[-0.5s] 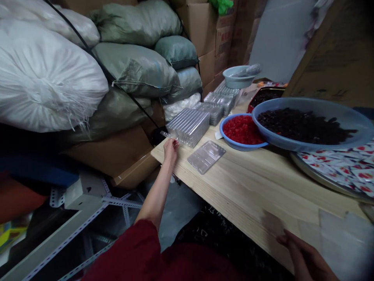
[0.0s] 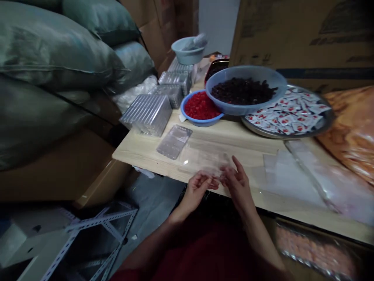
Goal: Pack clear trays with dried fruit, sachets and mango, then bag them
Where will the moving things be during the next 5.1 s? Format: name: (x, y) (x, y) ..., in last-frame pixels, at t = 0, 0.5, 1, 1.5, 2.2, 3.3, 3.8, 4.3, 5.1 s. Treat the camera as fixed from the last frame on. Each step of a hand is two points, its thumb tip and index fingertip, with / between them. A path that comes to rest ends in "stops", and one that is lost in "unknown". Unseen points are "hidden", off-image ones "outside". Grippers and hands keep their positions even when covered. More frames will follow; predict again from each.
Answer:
clear compartment tray: (203, 162) (222, 161) stops
left hand: (210, 178)/(210, 178) (198, 116)/(196, 118) (215, 87)/(214, 90) (235, 90)/(235, 89) (238, 150)/(239, 150) (245, 104)/(243, 103) (246, 97)/(246, 93) (238, 165)/(238, 162) (204, 116)/(203, 111)
right hand: (228, 169)/(234, 158) (240, 178)/(249, 167) (253, 184)/(251, 177) (259, 187)/(256, 181) (238, 185)/(235, 176) (244, 183)/(242, 176) (247, 183)/(243, 177) (248, 183)/(243, 177) (235, 176)/(239, 162)

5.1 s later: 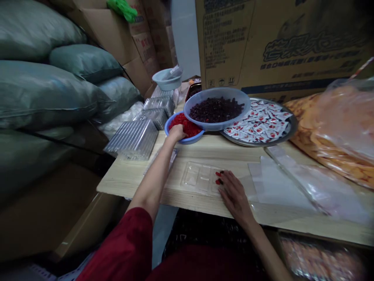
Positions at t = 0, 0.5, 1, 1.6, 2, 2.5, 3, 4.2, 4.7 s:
white and red sachet: hidden hidden hidden hidden hidden hidden hidden (267, 123) (263, 133)
left hand: (186, 135)/(185, 130) (184, 128)/(183, 126) (188, 134)/(189, 131) (188, 128)/(186, 126) (219, 177)/(217, 176) (216, 188)/(217, 188) (205, 185)/(209, 182) (170, 180)/(170, 175) (214, 168)/(214, 165)
right hand: (223, 191)/(222, 177) (230, 199)/(227, 189) (230, 198)/(227, 191) (230, 198)/(228, 191) (233, 197)/(228, 191) (232, 197)/(227, 190) (230, 199)/(226, 188) (260, 117)/(263, 122) (258, 125)/(258, 127)

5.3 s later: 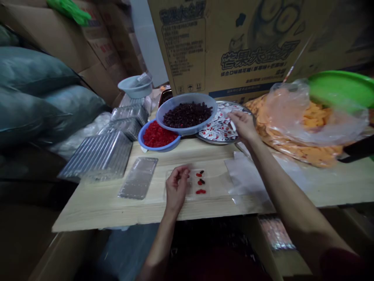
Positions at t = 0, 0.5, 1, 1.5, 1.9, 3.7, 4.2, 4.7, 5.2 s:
white and red sachet: (233, 125) (194, 196) (187, 175) stops
white and red sachet: (234, 129) (204, 207) (205, 196) (186, 186) stops
orange mango piece: hidden hidden hidden hidden hidden hidden hidden (344, 106) (191, 189)
orange mango piece: hidden hidden hidden hidden hidden hidden hidden (353, 108) (201, 189)
left hand: (188, 171)/(188, 167) (195, 196)/(197, 196) (186, 184)/(190, 182) (181, 186)/(180, 187) (185, 193)/(185, 195) (169, 193)/(167, 188) (173, 195)/(171, 190) (176, 191)/(173, 187) (198, 188)/(197, 183)
right hand: (226, 116)/(227, 120) (196, 195)/(197, 201) (204, 195)/(201, 188) (194, 197)/(192, 189) (193, 205)/(184, 199) (323, 112)/(320, 111) (307, 118)/(309, 118) (337, 105)/(348, 108) (190, 196)/(189, 180)

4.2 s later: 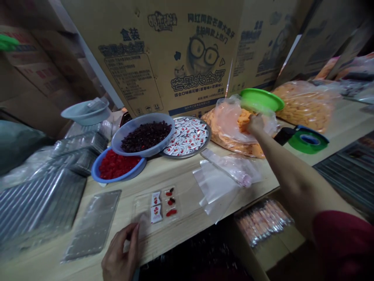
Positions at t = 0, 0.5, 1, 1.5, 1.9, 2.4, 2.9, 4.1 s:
orange mango piece: hidden (258, 114) (158, 216) (143, 207) (143, 213) (144, 220) stops
orange mango piece: hidden (260, 115) (168, 213) (158, 203) (140, 215) (139, 217) (139, 236) (139, 236)
left hand: (137, 232)/(136, 225) (140, 226)/(139, 221) (163, 213)/(163, 208) (135, 207)/(137, 206) (138, 210)/(138, 206) (133, 219)/(134, 213) (165, 204)/(160, 185) (113, 215)/(112, 221)
right hand: (244, 123)/(245, 123) (254, 114)/(260, 115) (157, 225)/(155, 207) (157, 208)/(158, 198) (145, 217)/(132, 204) (148, 206)/(142, 205) (154, 186)/(141, 190) (182, 225)/(171, 203)

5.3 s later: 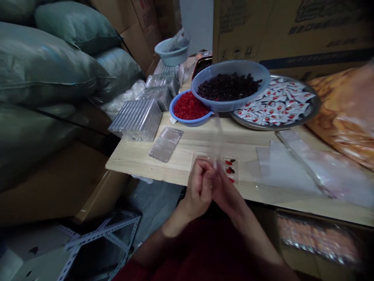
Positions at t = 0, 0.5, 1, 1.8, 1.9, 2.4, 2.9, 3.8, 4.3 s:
clear compartment tray: (215, 169) (215, 168) (215, 166) (221, 175) (222, 176) (225, 183) (205, 166) (221, 160) (221, 160)
clear flat tray lid: (217, 144) (215, 165) (214, 165) (221, 175) (222, 175) (227, 182) (209, 165) (226, 159) (226, 160)
red dried fruit piece: (228, 163) (228, 163) (228, 163) hidden hidden hidden (222, 153) (236, 145) (236, 145)
dark dried fruit piece: (233, 160) (233, 160) (233, 160) hidden hidden hidden (224, 149) (238, 141) (237, 140)
red dried fruit piece: (228, 171) (228, 171) (228, 171) hidden hidden hidden (225, 161) (241, 153) (241, 152)
dark dried fruit piece: (232, 171) (232, 171) (232, 171) hidden hidden hidden (229, 160) (246, 152) (245, 150)
red dried fruit piece: (231, 180) (231, 180) (231, 180) (240, 191) (241, 191) (247, 197) (230, 170) (249, 162) (249, 161)
white and red sachet: (210, 154) (210, 154) (210, 154) (221, 167) (222, 167) (230, 175) (215, 158) (232, 152) (233, 153)
white and red sachet: (214, 171) (214, 171) (214, 171) (221, 182) (222, 183) (226, 193) (210, 173) (227, 166) (227, 166)
orange mango piece: (201, 160) (201, 160) (201, 160) (206, 169) (207, 170) (209, 175) (194, 164) (209, 160) (209, 160)
orange mango piece: (200, 169) (200, 169) (200, 169) (205, 179) (206, 181) (208, 188) (197, 176) (213, 171) (213, 171)
left hand: (210, 172)/(213, 175) (197, 167)/(193, 157) (197, 151)/(197, 149) (201, 166)/(201, 158) (203, 169)/(204, 160) (211, 181)/(213, 174) (196, 170)/(197, 162) (211, 163)/(212, 156) (213, 162)/(212, 155)
right hand: (218, 166)/(205, 163) (236, 181)/(242, 167) (236, 169)/(238, 160) (241, 173)/(245, 160) (242, 174)/(246, 160) (245, 180)/(249, 167) (259, 182)/(258, 180) (258, 171)/(260, 179) (259, 172)/(261, 180)

